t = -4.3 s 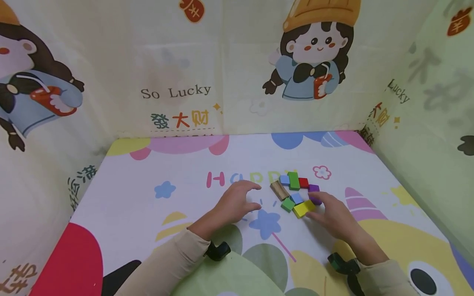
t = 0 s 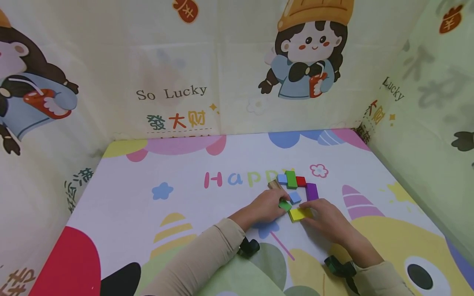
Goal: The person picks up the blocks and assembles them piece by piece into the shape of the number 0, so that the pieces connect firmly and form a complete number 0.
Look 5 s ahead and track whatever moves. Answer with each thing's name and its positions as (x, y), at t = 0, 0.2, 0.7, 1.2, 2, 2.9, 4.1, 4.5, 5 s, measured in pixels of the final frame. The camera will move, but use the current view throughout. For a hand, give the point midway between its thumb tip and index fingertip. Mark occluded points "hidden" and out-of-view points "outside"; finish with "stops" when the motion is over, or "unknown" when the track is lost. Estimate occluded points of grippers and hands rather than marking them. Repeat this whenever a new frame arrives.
small green square block: (285, 205) (284, 206) (280, 207) (278, 208) (275, 210) (275, 217) stops
yellow rectangular block: (300, 213) (300, 213) (301, 215) (300, 217) (298, 220) (294, 228) (290, 229) stops
left hand: (289, 208) (288, 209) (285, 210) (282, 210) (279, 213) (279, 220) stops
right hand: (303, 217) (303, 217) (302, 219) (301, 219) (299, 224) (296, 231) (292, 232) stops

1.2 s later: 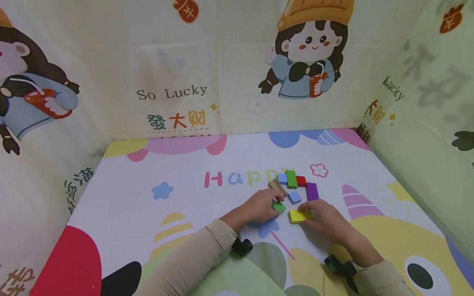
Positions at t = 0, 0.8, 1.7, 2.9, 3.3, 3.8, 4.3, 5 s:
small green square block: (278, 207) (276, 210) (275, 216) stops
yellow rectangular block: (300, 216) (298, 220) (294, 227) (291, 228) stops
left hand: (282, 210) (279, 213) (279, 219) stops
right hand: (301, 219) (299, 223) (296, 230) (292, 232) (291, 230) (291, 230) (293, 229) (298, 226)

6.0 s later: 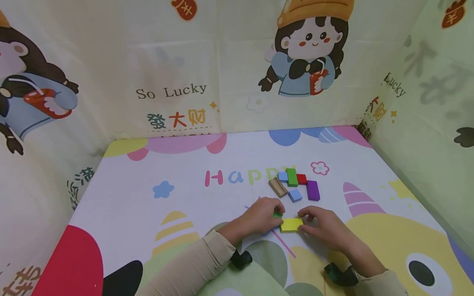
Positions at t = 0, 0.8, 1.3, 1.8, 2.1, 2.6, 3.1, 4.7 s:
light blue square block: (295, 195) (295, 195) (295, 196) (294, 198) (295, 199) (297, 199) (300, 200) (303, 211)
right hand: (300, 225) (298, 206) (295, 197) (296, 202) (297, 202) (300, 201) (303, 202) (306, 214)

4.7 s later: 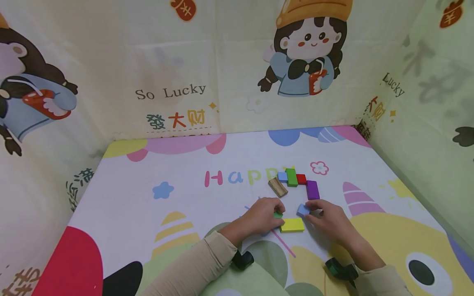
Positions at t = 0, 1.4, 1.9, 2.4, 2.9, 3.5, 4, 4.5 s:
right hand: (306, 214) (305, 217) (303, 216) (301, 218) (304, 214) (315, 197) (314, 190) (312, 190)

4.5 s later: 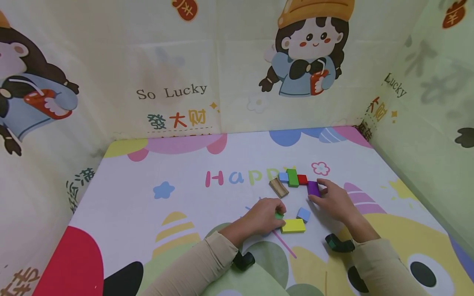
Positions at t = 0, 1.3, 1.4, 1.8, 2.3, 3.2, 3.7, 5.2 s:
purple rectangular block: (313, 190) (311, 195) (309, 194) (308, 194) (305, 194) (300, 191) stops
right hand: (313, 191) (310, 195) (309, 195) (308, 195) (306, 195) (300, 191) stops

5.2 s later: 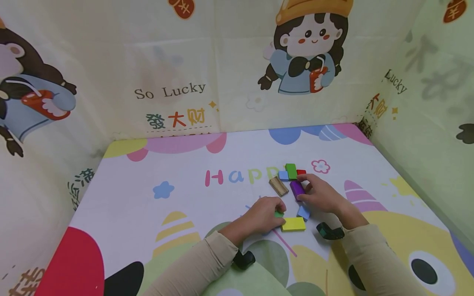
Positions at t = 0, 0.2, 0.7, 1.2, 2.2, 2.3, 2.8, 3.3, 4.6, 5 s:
right hand: (298, 189) (298, 190) (300, 191) (301, 192) (300, 192) (300, 192) (300, 192) (300, 192) (307, 174) (305, 173)

